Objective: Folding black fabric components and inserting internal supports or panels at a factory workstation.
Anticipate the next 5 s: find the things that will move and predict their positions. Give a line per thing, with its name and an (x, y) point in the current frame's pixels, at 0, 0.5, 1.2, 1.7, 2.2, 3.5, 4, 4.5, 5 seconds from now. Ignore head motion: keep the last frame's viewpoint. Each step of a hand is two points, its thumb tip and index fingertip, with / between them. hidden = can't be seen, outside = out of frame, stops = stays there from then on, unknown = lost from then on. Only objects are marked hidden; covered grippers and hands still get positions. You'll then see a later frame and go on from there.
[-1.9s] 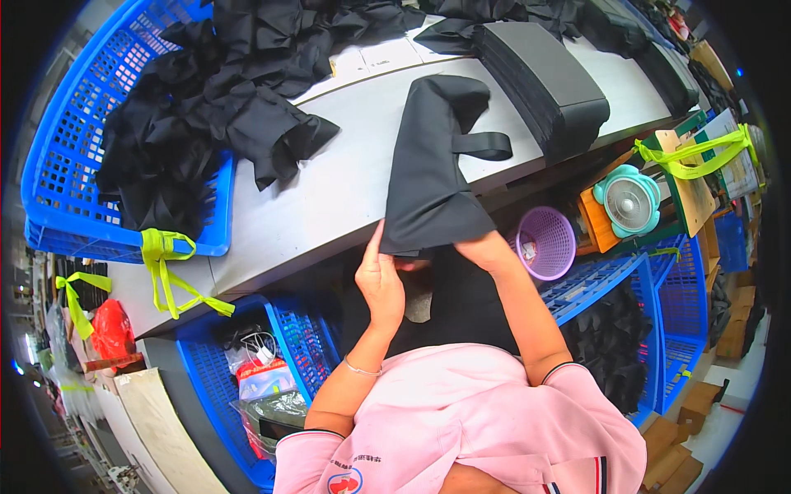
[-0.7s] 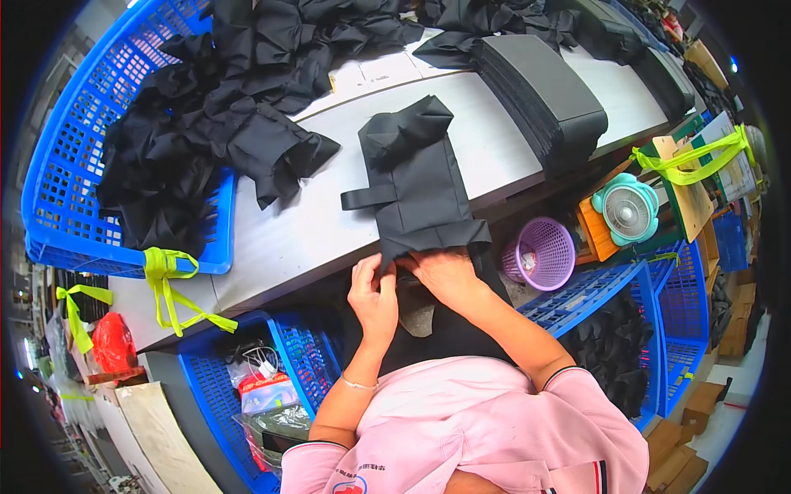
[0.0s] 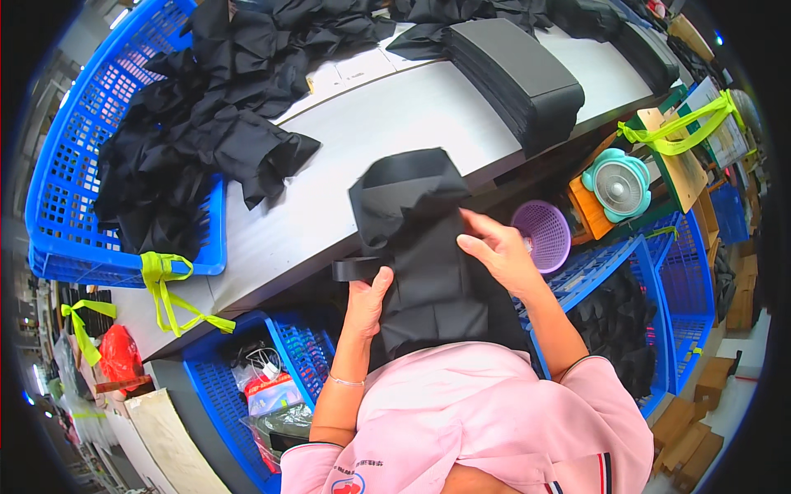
black fabric sleeve with loop strap: (420, 253) (418, 263) (343, 233) (360, 216) (605, 256) (630, 316) hidden hidden hidden
black fabric sleeve with loop strap: (265, 153) (265, 153) (265, 153) (265, 153) (265, 153) (265, 153) (265, 153) (265, 153) (318, 202)
left hand: (389, 267)/(377, 247) (388, 260)/(387, 246) (311, 234)/(335, 227) (326, 222)/(341, 215) (427, 275)/(428, 257) (410, 293)/(411, 293) (408, 275)/(405, 267) (243, 209)/(222, 194) (345, 242)/(344, 217)
right hand: (463, 236)/(455, 228) (445, 245)/(442, 242) (468, 289)/(467, 264) (483, 291)/(494, 268) (585, 296)/(585, 286) (598, 330)/(604, 316) (603, 295)/(616, 285) (508, 256)/(501, 243) (374, 262)/(359, 249)

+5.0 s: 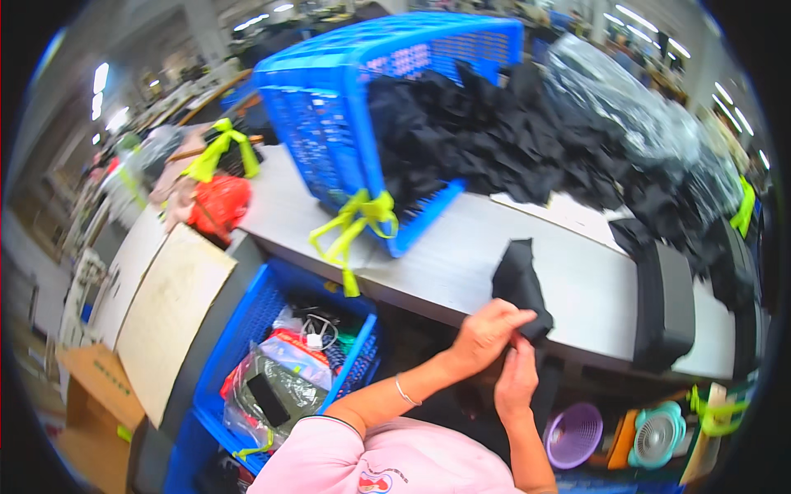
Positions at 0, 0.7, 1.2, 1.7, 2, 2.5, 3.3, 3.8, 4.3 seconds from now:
black fabric sleeve with loop strap: (520, 288) (510, 315) (531, 342) (543, 375) (544, 387) (554, 406) (552, 352) (497, 303) (521, 377)
left hand: (509, 325)/(530, 312) (529, 372)/(545, 357) (536, 417)/(553, 409) (532, 450)/(550, 443) (545, 394)/(556, 364) (539, 366)/(553, 325) (519, 322)/(531, 329) (482, 230)/(489, 232) (532, 327)/(533, 328)
right hand: (509, 353)/(509, 337) (534, 361)/(526, 357) (536, 393)/(524, 386) (518, 325)/(537, 305) (533, 343)/(537, 318) (537, 382)/(539, 353) (536, 324)/(550, 319) (522, 381)/(513, 367) (543, 370)/(540, 359)

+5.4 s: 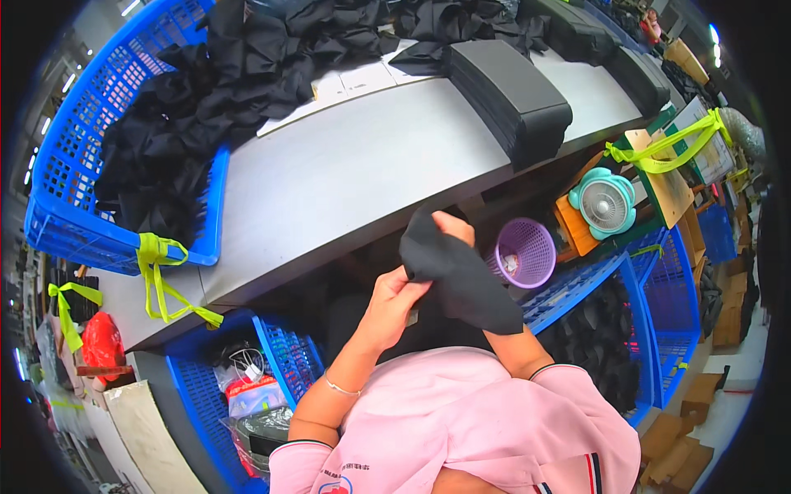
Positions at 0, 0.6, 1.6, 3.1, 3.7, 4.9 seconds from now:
black fabric sleeve with loop strap: (460, 274) (384, 233) (354, 255) (352, 280) (342, 287) (343, 180)
left hand: (429, 281)/(438, 267) (386, 283)/(395, 274) (359, 273)/(374, 261) (324, 292)/(340, 272) (367, 293)/(354, 258) (349, 264)/(363, 257)
right hand: (423, 227)/(437, 240) (402, 284)/(398, 290) (386, 342)/(377, 352) (423, 204)/(397, 208) (392, 276)/(381, 248) (407, 111)/(407, 89)

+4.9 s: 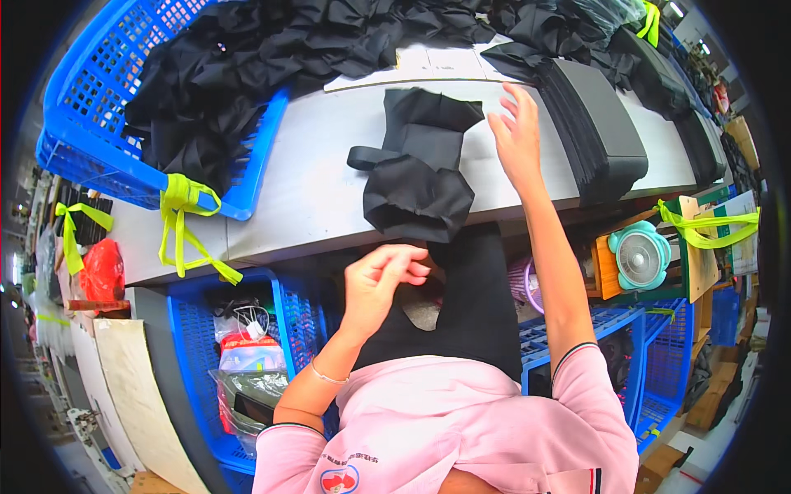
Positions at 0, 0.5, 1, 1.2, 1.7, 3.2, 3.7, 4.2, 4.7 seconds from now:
black fabric sleeve with loop strap: (419, 163) (433, 173) (436, 180) (439, 180) (425, 156) (434, 145) (431, 142) (424, 166) (414, 177)
left hand: (404, 256)/(418, 251) (401, 201)/(404, 179) (405, 221)/(426, 219) (410, 227)/(410, 209) (377, 191)/(376, 184) (450, 187)/(462, 176) (435, 183)/(457, 167) (410, 184)/(417, 176) (434, 182)/(425, 137)
right hand: (499, 110)/(505, 88) (448, 213)/(448, 197) (455, 213)/(450, 192) (474, 211)/(462, 190) (489, 189)/(498, 188) (477, 195)/(490, 178) (492, 194)/(497, 172) (478, 219)/(487, 214) (455, 230)/(476, 208)

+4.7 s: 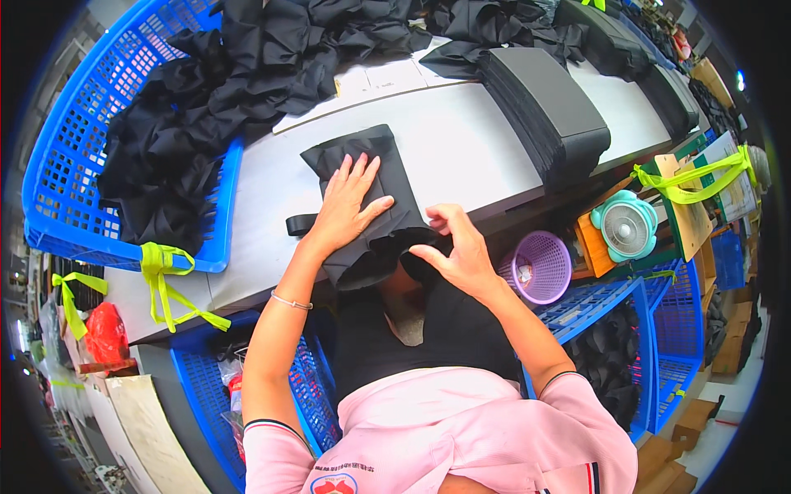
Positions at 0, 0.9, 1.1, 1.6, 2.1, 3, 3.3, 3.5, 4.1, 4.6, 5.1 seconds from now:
black fabric sleeve with loop strap: (371, 201) (372, 206) (366, 202) (372, 202) (372, 207) (351, 193) stops
dark rectangular support panel: hidden hidden hidden hidden hidden (553, 89) (476, 200) (461, 258) (449, 274) (471, 265) (390, 315)
left hand: (391, 202)/(376, 159) (384, 282)/(337, 229) (367, 269)/(350, 229) (342, 271)/(341, 228) (322, 290)/(343, 244) (378, 273)/(336, 240) (437, 281)/(443, 249) (448, 279)/(473, 265) (453, 302)/(451, 272) (334, 269)/(314, 257) (323, 255)/(312, 243)
right hand: (416, 248)/(434, 222) (438, 237)/(450, 214) (427, 227)/(435, 205) (432, 252)/(431, 236) (406, 147)/(392, 132) (546, 101)/(557, 108) (474, 242)/(484, 243) (464, 310)/(466, 295) (472, 323)/(473, 298) (486, 315)/(484, 281) (437, 336)/(423, 303)

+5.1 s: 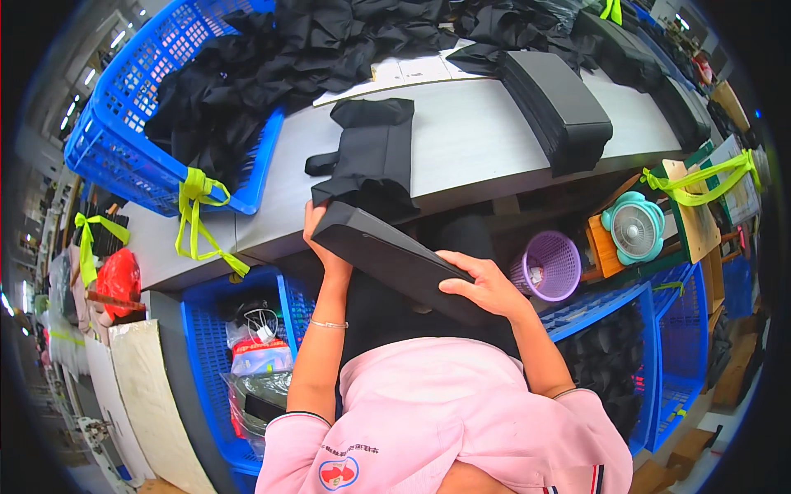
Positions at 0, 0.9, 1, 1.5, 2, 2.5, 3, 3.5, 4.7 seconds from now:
black fabric sleeve with loop strap: (372, 157) (452, 185) (450, 175) (466, 158) (463, 170) (460, 177) (452, 180) (470, 156) (418, 160)
dark rectangular support panel: (402, 262) (439, 246) (443, 244) (463, 236) (476, 250) (473, 252) (465, 252) (444, 234) hidden
left hand: (346, 206)/(337, 195) (454, 270)/(489, 258) (445, 246)/(483, 233) (445, 259)/(431, 208) (445, 251)/(467, 208) (449, 247)/(461, 201) (446, 252)/(455, 205) (442, 232)/(432, 189) (402, 237)/(387, 223)
right hand: (444, 285)/(434, 255) (462, 248)/(460, 238) (458, 248)/(457, 237) (480, 183)/(469, 174) (491, 201)/(473, 187) (489, 200)/(466, 192) (476, 203)/(455, 198) (471, 178)/(458, 173) (395, 227)/(397, 212)

